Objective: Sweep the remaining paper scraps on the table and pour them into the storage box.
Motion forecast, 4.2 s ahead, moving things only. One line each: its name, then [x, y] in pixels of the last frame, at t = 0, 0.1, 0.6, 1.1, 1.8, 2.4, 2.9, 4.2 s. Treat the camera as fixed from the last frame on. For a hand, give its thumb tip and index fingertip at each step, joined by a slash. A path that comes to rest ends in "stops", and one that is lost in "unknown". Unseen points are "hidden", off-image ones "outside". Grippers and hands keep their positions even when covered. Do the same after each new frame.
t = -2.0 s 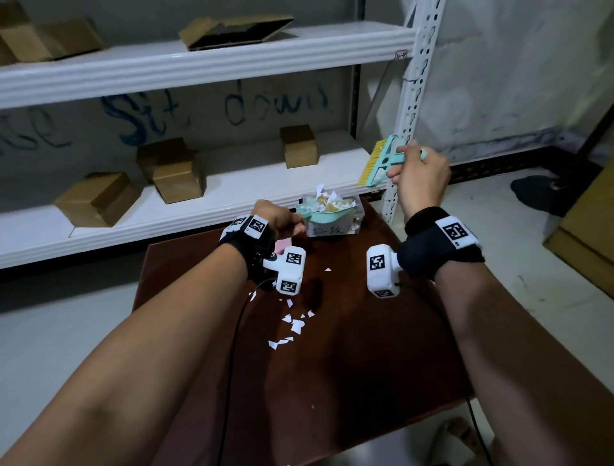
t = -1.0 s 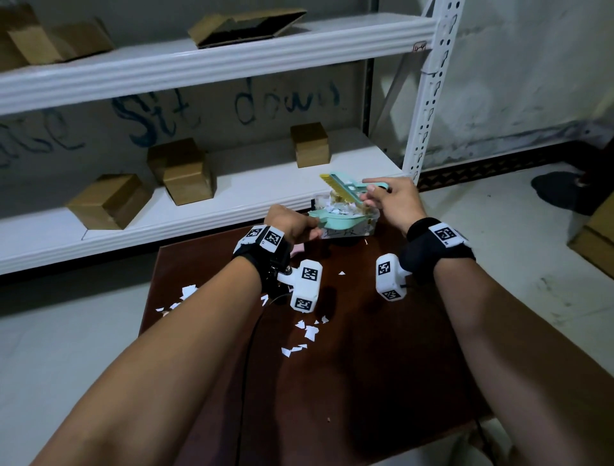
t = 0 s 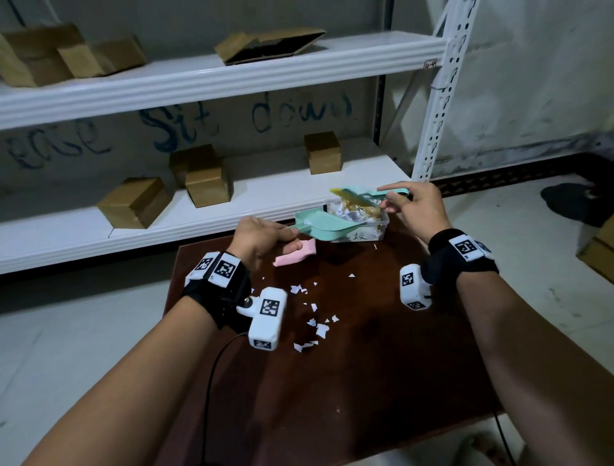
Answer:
mint green dustpan: [324, 225] [305, 228] [272, 233] [243, 238] [208, 247] [185, 244] [153, 239] [152, 230]
mint hand brush with yellow bristles: [361, 196] [360, 204] [372, 234] [351, 256] [324, 296] [337, 276] [281, 288] [252, 308]
pile of white paper scraps: [315, 325] [315, 325] [315, 325] [315, 325] [315, 325] [315, 325] [315, 325] [243, 332]
left hand: [297, 235]/[295, 237] [276, 242]/[276, 242] [247, 255]/[249, 253] [213, 263]/[216, 259] [174, 275]/[177, 270] [150, 274]/[156, 269] [121, 267]/[127, 269] [125, 257]/[129, 258]
right hand: [391, 194]/[381, 192] [392, 200]/[382, 199] [389, 230]/[385, 227] [360, 261]/[364, 259] [340, 294]/[339, 291] [335, 275]/[349, 278] [276, 256]/[291, 272] [268, 280]/[271, 297]

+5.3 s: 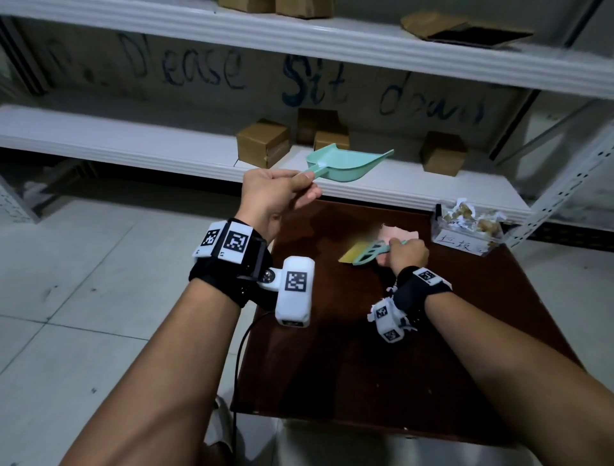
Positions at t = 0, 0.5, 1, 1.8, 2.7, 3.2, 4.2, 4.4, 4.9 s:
mint green dustpan: [344, 163] [373, 169] [349, 161] [364, 190] [360, 297] [395, 316] [395, 304] [402, 292] [454, 232]
mint hand brush with yellow bristles: [366, 253] [430, 289] [330, 259] [406, 295] [472, 302] [429, 269] [450, 265] [479, 247] [566, 229]
pile of white paper scraps: hidden [409, 314] [421, 316] [421, 316] [421, 316] [415, 318] [393, 305] [399, 292] [449, 229]
left hand: [312, 177]/[312, 180] [335, 184]/[335, 185] [309, 177]/[310, 180] [324, 202]/[325, 202] [324, 284]/[322, 280] [353, 311]/[352, 306] [349, 309]/[353, 307] [355, 300]/[359, 296] [414, 245]/[415, 245]
right hand: [397, 238]/[394, 250] [462, 274]/[456, 294] [363, 246]/[356, 255] [430, 277]/[431, 289] [462, 269]/[470, 284] [424, 269]/[437, 285] [479, 232]/[468, 248] [523, 218]/[505, 234] outside/[595, 220]

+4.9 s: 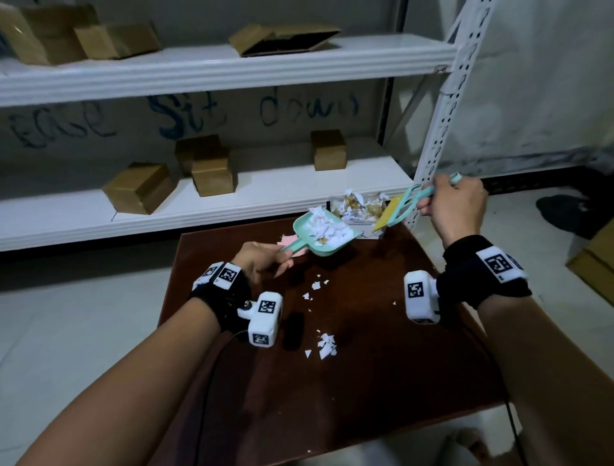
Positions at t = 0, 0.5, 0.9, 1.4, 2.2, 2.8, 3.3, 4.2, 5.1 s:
mint green dustpan: [322, 233] [355, 213] [350, 219] [350, 219] [350, 217] [346, 220] [341, 212] [288, 217] [260, 233]
mint hand brush with yellow bristles: [403, 206] [397, 178] [349, 201] [362, 188] [368, 194] [344, 204] [360, 181] [373, 230] [348, 266]
pile of white paper scraps: [328, 228] [354, 206] [353, 208] [352, 210] [354, 208] stops
left hand: [288, 256]/[291, 256] [328, 220]/[333, 223] [334, 218]/[334, 222] [330, 221]/[330, 226] [330, 220]/[330, 223] [329, 219]/[329, 224] [319, 220]/[318, 223] [260, 234]/[265, 236] [227, 255]/[232, 254]
right hand: [441, 174]/[422, 191] [425, 171]/[416, 170] [374, 200]/[368, 196] [384, 191]/[378, 184] [388, 199]/[381, 192] [368, 208]/[362, 201] [390, 191]/[384, 184] [390, 230]/[382, 226] [360, 270]/[358, 266]

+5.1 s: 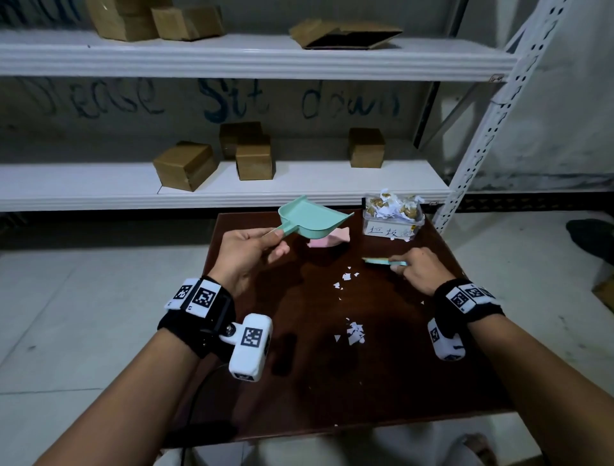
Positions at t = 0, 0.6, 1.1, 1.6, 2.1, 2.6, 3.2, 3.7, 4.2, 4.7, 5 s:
mint green dustpan: [313, 218] [305, 230] [311, 228] [311, 224] [314, 226] [316, 231] [317, 255] [305, 254] [301, 247] [302, 248] [290, 257]
mint hand brush with yellow bristles: [382, 261] [408, 240] [398, 238] [397, 256] [401, 254] [428, 241] [408, 291] [370, 281] [349, 334] [346, 289] [362, 266]
left hand: [280, 235]/[284, 234] [270, 242]/[273, 242] [277, 241]/[280, 240] [275, 238]/[279, 236] [280, 239]/[283, 237] [278, 242]/[282, 240] [279, 257]/[282, 256] [269, 254]/[270, 256] [265, 250]/[268, 251] [264, 250]/[267, 251] [253, 255]/[256, 257]
right hand: [394, 266]/[391, 262] [417, 243]/[415, 240] [407, 244]/[407, 240] [415, 255]/[410, 256] [410, 257]/[411, 259] [439, 227]/[449, 242] [393, 264]/[406, 274] [365, 251]/[374, 264] [341, 304]/[349, 313] [341, 272]/[347, 275] [360, 241]/[379, 256]

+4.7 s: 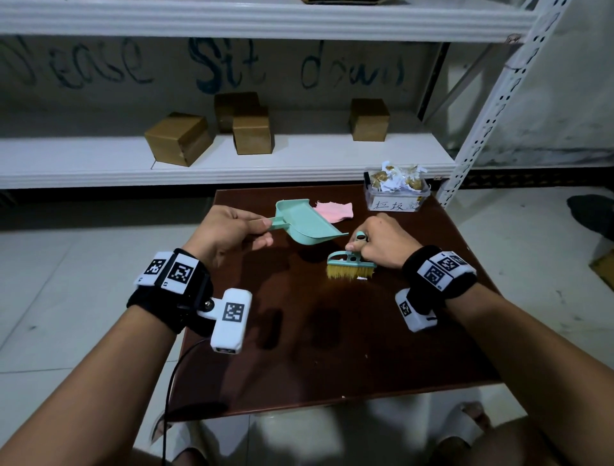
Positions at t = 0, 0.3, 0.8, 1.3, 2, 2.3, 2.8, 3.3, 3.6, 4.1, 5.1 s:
mint green dustpan: [307, 222] [295, 231] [299, 264] [327, 265] [311, 258] [310, 263] [317, 263] [309, 269] [303, 269] [315, 271] [304, 249]
mint hand brush with yellow bristles: [351, 264] [368, 240] [373, 243] [344, 252] [382, 238] [370, 254] [334, 253] [371, 238] [385, 251] [333, 252] [344, 242]
left hand: [268, 224]/[271, 226] [256, 230]/[259, 232] [268, 258]/[266, 260] [294, 262]/[293, 260] [274, 258]/[276, 256] [275, 265]/[273, 260] [286, 263]/[283, 256] [269, 275]/[270, 269] [261, 274]/[264, 268] [275, 278]/[276, 274] [269, 263]/[270, 259]
right hand: [346, 247]/[352, 250] [366, 215]/[386, 230] [367, 217]/[383, 236] [338, 225]/[354, 240] [386, 204]/[400, 226] [356, 226]/[368, 239] [324, 224]/[339, 239] [367, 204]/[383, 222] [370, 221]/[382, 229] [335, 219]/[343, 238] [367, 206]/[363, 220]

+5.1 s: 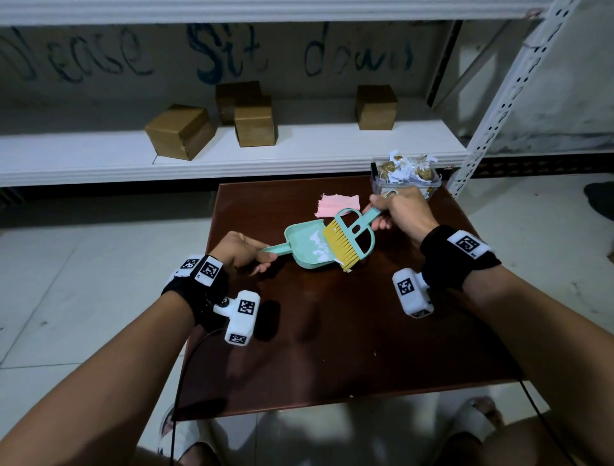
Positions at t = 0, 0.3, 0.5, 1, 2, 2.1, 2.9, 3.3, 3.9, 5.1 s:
mint green dustpan: [310, 244] [315, 243] [312, 242] [317, 243] [297, 264] [298, 264] [315, 267] [316, 271] [299, 217] [409, 170]
mint hand brush with yellow bristles: [351, 236] [352, 236] [351, 229] [347, 214] [357, 254] [361, 248] [358, 249] [359, 236] [368, 226] [458, 122]
left hand: [274, 259]/[274, 255] [278, 259]/[278, 254] [277, 257]/[278, 255] [277, 258]/[277, 255] [252, 271]/[254, 267] [254, 271]/[255, 267] [277, 272]/[274, 267] [276, 276]/[275, 270] [259, 237]/[258, 231] [384, 181]/[381, 185]
right hand: [375, 199]/[371, 214] [371, 199]/[369, 213] [370, 199]/[367, 211] [370, 188]/[364, 197] [370, 246]/[364, 245] [372, 239]/[367, 240] [351, 222]/[362, 238] [359, 204]/[368, 223] [372, 196]/[385, 218] [496, 118]/[485, 118]

